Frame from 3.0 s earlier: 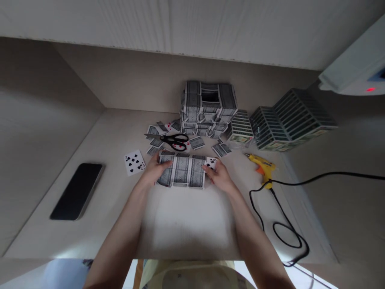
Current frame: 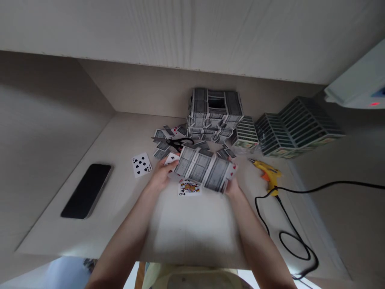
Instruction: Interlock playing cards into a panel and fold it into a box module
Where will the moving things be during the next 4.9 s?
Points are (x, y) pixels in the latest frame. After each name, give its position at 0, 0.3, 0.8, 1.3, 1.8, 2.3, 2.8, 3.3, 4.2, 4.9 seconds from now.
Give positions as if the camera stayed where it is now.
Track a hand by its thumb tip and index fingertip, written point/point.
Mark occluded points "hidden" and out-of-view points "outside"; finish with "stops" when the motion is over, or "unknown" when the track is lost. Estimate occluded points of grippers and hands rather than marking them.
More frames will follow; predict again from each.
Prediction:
interlocked playing card panel: (202, 169) (200, 165) (199, 160) (196, 156) (195, 153) (196, 156) (201, 162) (200, 163) (199, 168) (199, 167)
left hand: (180, 162)/(180, 155) (180, 160)/(177, 153) (176, 159)/(174, 152) (176, 158)/(172, 151) (175, 157)/(171, 151) (174, 157)/(173, 151) (180, 161)/(178, 154) (172, 160)/(177, 160) (175, 171)/(179, 170) (176, 165)/(180, 165)
right hand: (228, 159)/(209, 161) (215, 166)/(210, 161) (223, 168)/(213, 166) (212, 174)/(213, 161) (212, 172)/(213, 161) (220, 164)/(219, 167) (209, 173)/(206, 170) (208, 174)/(206, 168) stops

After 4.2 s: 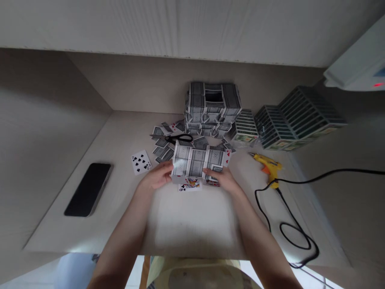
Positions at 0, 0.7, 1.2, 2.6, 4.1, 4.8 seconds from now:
left hand: (174, 167)/(178, 166) (175, 161)/(179, 161) (177, 162)/(181, 164) (178, 159)/(177, 162) (176, 165)/(177, 166) (182, 167)/(176, 172)

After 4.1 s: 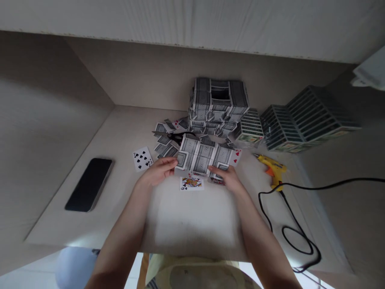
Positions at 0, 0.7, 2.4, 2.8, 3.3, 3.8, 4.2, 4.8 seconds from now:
interlocked playing card panel: (205, 157) (205, 159) hidden (210, 155) (203, 163) (202, 167) (196, 178) (196, 178)
queen of spades card: (192, 183) (192, 183) (193, 183) (186, 179) (175, 170) (175, 171) hidden hidden
left hand: (178, 164)/(179, 165) (184, 165)/(178, 171) (200, 181)/(195, 163) (186, 166)/(187, 161) (180, 158)/(179, 150) (182, 160)/(179, 153) (183, 158)/(182, 158) (183, 158)/(183, 159)

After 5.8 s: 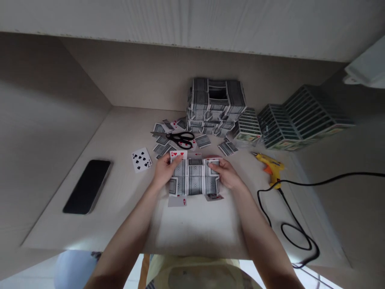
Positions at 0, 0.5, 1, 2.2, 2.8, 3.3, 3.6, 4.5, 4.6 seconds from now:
interlocked playing card panel: (195, 177) (207, 170) (208, 168) (208, 170) (208, 171) (205, 175) stops
clubs face card: hidden (173, 157) (171, 156) (175, 161) (174, 163) (175, 163) (174, 163) (178, 163) (178, 164)
left hand: (181, 157)/(180, 157) (175, 155)/(174, 151) (170, 152)/(171, 149) (177, 158)/(178, 155) (180, 162)/(181, 157) (180, 163)/(179, 161) (181, 162)/(179, 161) (177, 156)/(176, 164) (178, 156)/(177, 164)
right hand: (211, 165)/(209, 159) (220, 158)/(221, 157) (223, 156)/(225, 155) (221, 157)/(223, 156) (222, 158)/(222, 157) (215, 171)/(212, 163) stops

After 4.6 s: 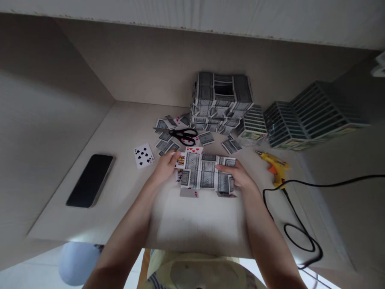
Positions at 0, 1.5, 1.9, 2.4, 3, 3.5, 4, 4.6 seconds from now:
interlocked playing card panel: (208, 172) (208, 166) (211, 165) (211, 164) (212, 164) (212, 165) (209, 165) (208, 170)
clubs face card: (180, 161) (182, 151) (185, 147) (186, 147) (186, 147) (186, 147) (183, 149) (181, 158)
left hand: (181, 153)/(179, 161) (186, 167)/(180, 145) (181, 162)/(186, 150) (184, 157)/(179, 141) (185, 158)/(180, 141) (185, 159)/(180, 142) (185, 157)/(180, 144) (184, 156)/(185, 155)
right hand: (217, 167)/(214, 159) (219, 163)/(218, 156) (222, 162)/(223, 157) (222, 161)/(222, 156) (223, 162)/(223, 157) (222, 162)/(224, 157) (220, 163)/(219, 157) (217, 166)/(216, 160)

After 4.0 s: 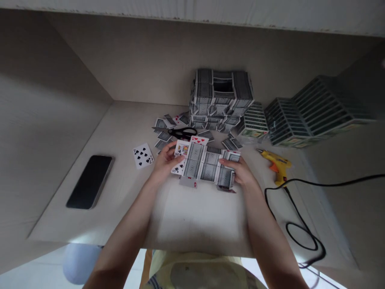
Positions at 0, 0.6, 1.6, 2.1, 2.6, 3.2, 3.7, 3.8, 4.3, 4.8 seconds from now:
interlocked playing card panel: (209, 165) (208, 169) (210, 167) (206, 170) (206, 170) (207, 169) (207, 169) (207, 170) (205, 170) (203, 173)
clubs face card: (183, 149) (181, 158) (182, 153) (179, 158) (179, 157) (179, 156) (180, 157) (180, 157) (180, 156) hidden
left hand: (184, 157)/(180, 143) (183, 155)/(185, 154) (174, 150)/(182, 153) (186, 159)/(183, 158) (181, 155)/(183, 154) (183, 162)/(185, 163) (184, 160)/(184, 165) (184, 160)/(184, 165) (183, 157)/(182, 163) (184, 159)/(186, 161)
right hand: (220, 162)/(220, 156) (218, 165)/(217, 160) (220, 163)/(220, 157) (216, 166)/(214, 160) (217, 165)/(214, 159) (217, 165)/(215, 159) (217, 165)/(216, 160) (217, 165)/(216, 160) (215, 166)/(214, 160) (213, 169)/(211, 161)

